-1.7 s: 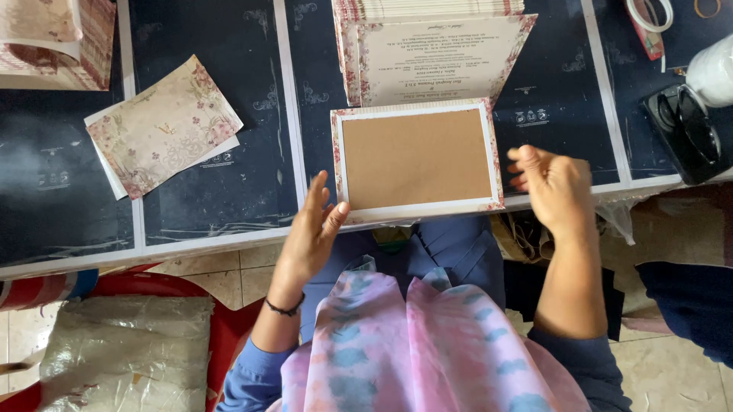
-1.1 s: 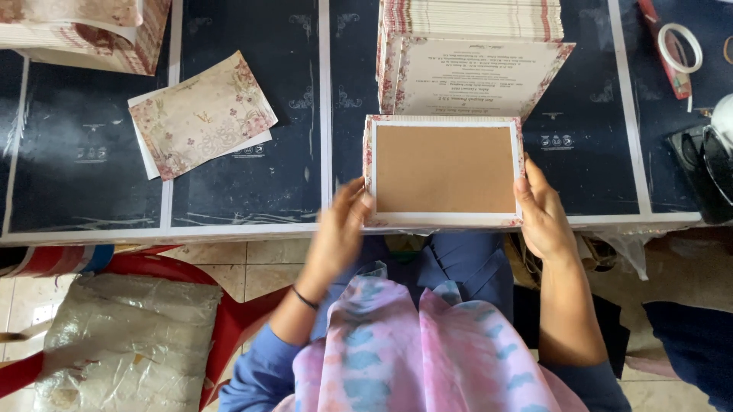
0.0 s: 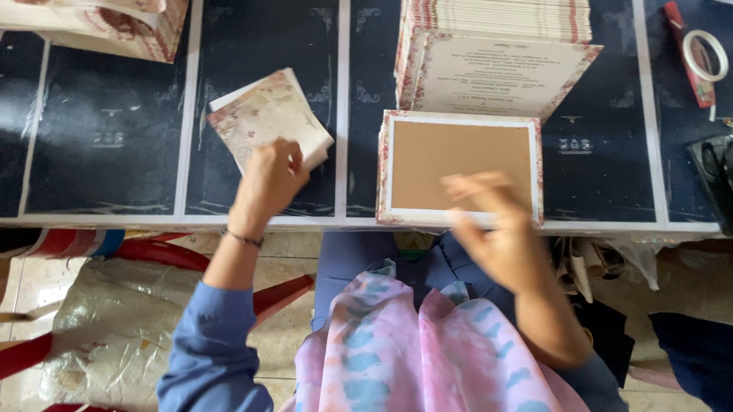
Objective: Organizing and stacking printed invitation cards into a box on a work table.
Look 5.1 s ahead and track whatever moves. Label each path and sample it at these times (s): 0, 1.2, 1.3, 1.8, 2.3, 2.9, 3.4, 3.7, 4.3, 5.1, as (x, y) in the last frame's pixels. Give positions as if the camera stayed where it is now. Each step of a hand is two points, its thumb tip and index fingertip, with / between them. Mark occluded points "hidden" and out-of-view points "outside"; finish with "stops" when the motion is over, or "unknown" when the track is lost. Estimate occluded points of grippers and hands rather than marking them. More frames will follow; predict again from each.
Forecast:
floral printed sheet: (268, 124) (158, 105) (233, 140) (456, 148) (482, 149) (474, 167) (473, 167) (467, 167) stops
floral printed sheet: (312, 154) (278, 138) stops
left hand: (307, 165)/(296, 168) (5, 141)/(56, 126) (121, 134)/(74, 227) (382, 153)/(398, 149) (367, 149)/(390, 144) (383, 195)/(379, 193) (386, 196)/(381, 196) (389, 198)/(383, 196) (386, 199)/(382, 198) (393, 199)/(390, 167)
right hand: (451, 211)/(448, 182) (381, 163)/(383, 157) (430, 168)/(417, 166) (515, 199)/(522, 201) (553, 211)/(559, 202) (557, 216)/(560, 209) (551, 212)/(556, 208) (542, 209)/(552, 206) (538, 208)/(544, 207) (540, 210)/(541, 200)

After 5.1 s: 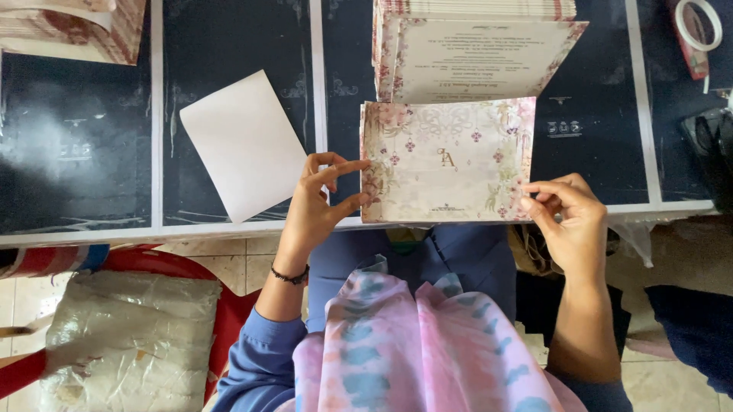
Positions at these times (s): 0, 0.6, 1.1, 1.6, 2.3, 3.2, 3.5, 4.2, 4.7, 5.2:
floral printed sheet: (244, 145) (244, 145) (244, 145) (244, 145) (244, 145) (219, 133) (263, 159) (366, 121) (468, 134) (454, 150)
invitation card with brown backing: (481, 59) (481, 59) (481, 59) (476, 58) (462, 70) (442, 157) (439, 161) (439, 161) hidden hidden
left hand: (370, 196)/(365, 162) (367, 155)/(367, 124) (364, 154)/(366, 122) (366, 156)/(367, 123) (201, 207)/(199, 200) (142, 92)/(137, 109) (192, 87)/(175, 105) (266, 159)/(211, 152) (355, 180)/(332, 175) (364, 191)/(357, 191)
right hand: (523, 198)/(524, 187) (525, 193)/(522, 188) (469, 172)/(496, 112) (500, 50)/(509, 21) (485, 64)/(513, 45) (441, 215)/(444, 195) (457, 184)/(460, 163) (418, 192)/(430, 195) (547, 191)/(556, 179) (539, 190)/(541, 183)

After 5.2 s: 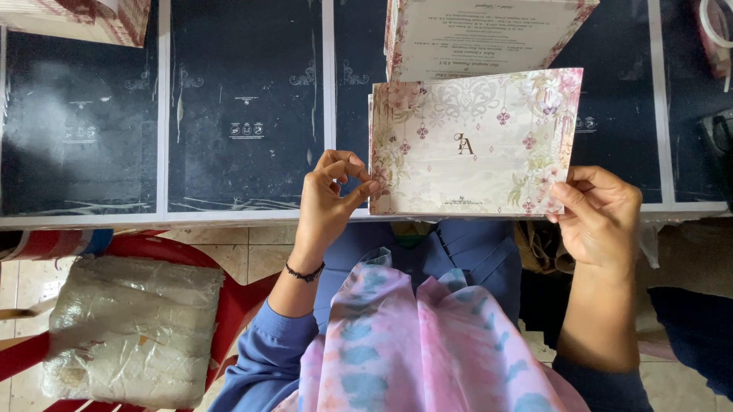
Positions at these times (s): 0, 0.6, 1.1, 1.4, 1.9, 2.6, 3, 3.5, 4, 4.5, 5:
floral printed sheet: (470, 144) (463, 146) (458, 146) (457, 149) (461, 151) (461, 152) (455, 151) (462, 152) (460, 151) (460, 151) hidden
invitation card with brown backing: (483, 37) (483, 37) (483, 37) (483, 37) (483, 37) (483, 37) (483, 37) (483, 37) (474, 41) (468, 57) (459, 148)
left hand: (377, 183)/(370, 183) (381, 183)/(371, 183) (379, 184)/(369, 184) (377, 183)/(360, 174) (385, 186)/(377, 150) (376, 145)/(376, 114) (377, 155)/(378, 116) (380, 155)/(378, 116) (385, 171)/(375, 127) (299, 126)/(296, 107) (227, 92)/(226, 84)
right hand: (556, 187)/(559, 180) (541, 187)/(553, 176) (530, 185)/(543, 174) (531, 186)/(547, 178) (531, 193)/(542, 179) (530, 199)/(538, 187) (498, 151)/(515, 101) (510, 129)/(509, 108) (511, 26)/(532, 1) (528, 56)/(526, 47) (482, 199)/(489, 180)

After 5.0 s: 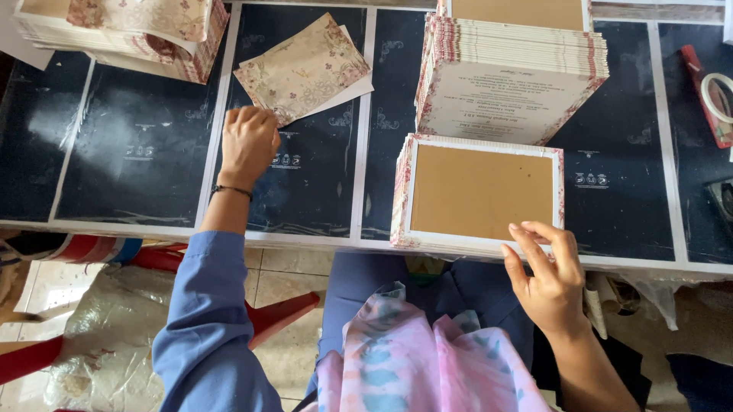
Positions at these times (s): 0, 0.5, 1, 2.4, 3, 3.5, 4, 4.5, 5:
floral printed sheet: (302, 71) (300, 150) (187, 117) (498, 194) (494, 192) (487, 193) stops
floral printed sheet: (353, 90) (340, 185) (312, 167) stops
left hand: (274, 130)/(275, 123) (316, 191)/(314, 192) (111, 145)/(117, 152) (407, 223)/(399, 220) (412, 224)/(401, 217) (408, 222)/(399, 220) (409, 221)/(398, 206) (410, 196)/(410, 171) (414, 190)/(415, 158)
right hand: (505, 245)/(512, 227) (338, 240)/(327, 224) (320, 235)/(326, 223) (574, 234)/(582, 232) (565, 233)/(579, 228) (552, 231)/(566, 225) (553, 233)/(563, 225) (550, 234)/(558, 223) (548, 201)/(549, 180)

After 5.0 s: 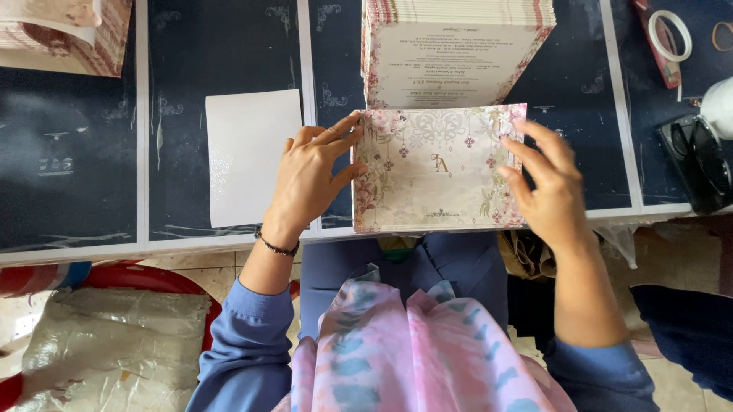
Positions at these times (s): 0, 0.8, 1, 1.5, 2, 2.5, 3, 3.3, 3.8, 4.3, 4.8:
floral printed sheet: (252, 156) (252, 156) (252, 156) (252, 156) (273, 147) (282, 131) (276, 143) (257, 146) (303, 195) (463, 141) (454, 160)
invitation card with brown backing: (456, 66) (456, 66) (442, 66) (446, 62) (435, 163) (412, 183) (412, 183) (412, 183) (412, 183) hidden hidden
left hand: (365, 169)/(361, 133) (362, 167)/(360, 133) (345, 160)/(338, 128) (232, 216)/(198, 196) (218, 215)/(211, 189) (212, 125)/(202, 132) (242, 189)/(206, 158) (197, 140)/(181, 133) (294, 132)/(261, 141) (335, 198)/(318, 163) (360, 195)/(354, 192)
right hand: (503, 164)/(501, 141) (495, 110)/(505, 86) (476, 55)/(487, 25) (467, 66)/(477, 44) (456, 214)/(455, 199) (467, 205)/(467, 186) (484, 181)/(480, 170) (481, 177)/(477, 165) (424, 157)/(444, 148) (556, 186)/(565, 185) (539, 202)/(544, 199)

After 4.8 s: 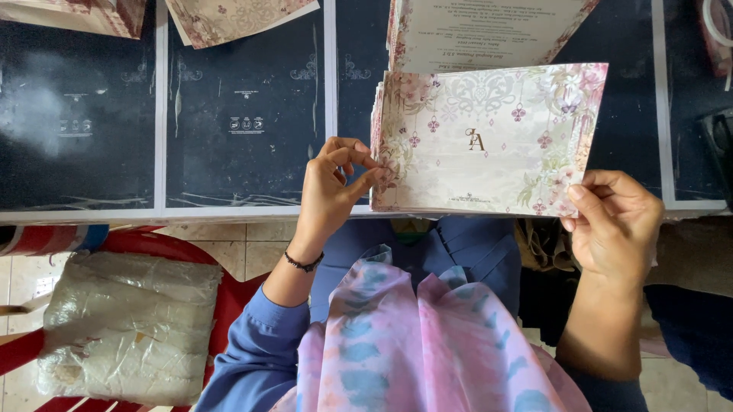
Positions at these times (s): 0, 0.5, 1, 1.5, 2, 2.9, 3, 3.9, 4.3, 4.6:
floral printed sheet: (483, 141) (479, 142) (469, 141) (464, 144) (465, 145) (469, 146) (465, 147) (466, 146) (464, 147) hidden
invitation card with brown backing: (487, 32) (487, 32) (487, 32) (487, 32) (487, 32) (487, 32) (487, 32) (480, 35) (479, 58) (477, 136)
left hand: (383, 171)/(377, 168) (382, 171)/(374, 171) (382, 172)/(375, 170) (381, 171)/(373, 170) (385, 170)/(374, 148) (382, 142)/(387, 104) (382, 142)/(385, 103) (382, 140)/(385, 100) (270, 73)/(290, 41) (168, 41)/(178, 20)
right hand: (572, 188)/(577, 186) (563, 187)/(568, 183) (546, 183)/(557, 179) (543, 183)/(552, 182) (541, 185)/(554, 178) (520, 148)/(535, 117) (492, 158)/(527, 94) (513, 15)/outside (531, 47)/(540, 56) (500, 196)/(499, 195)

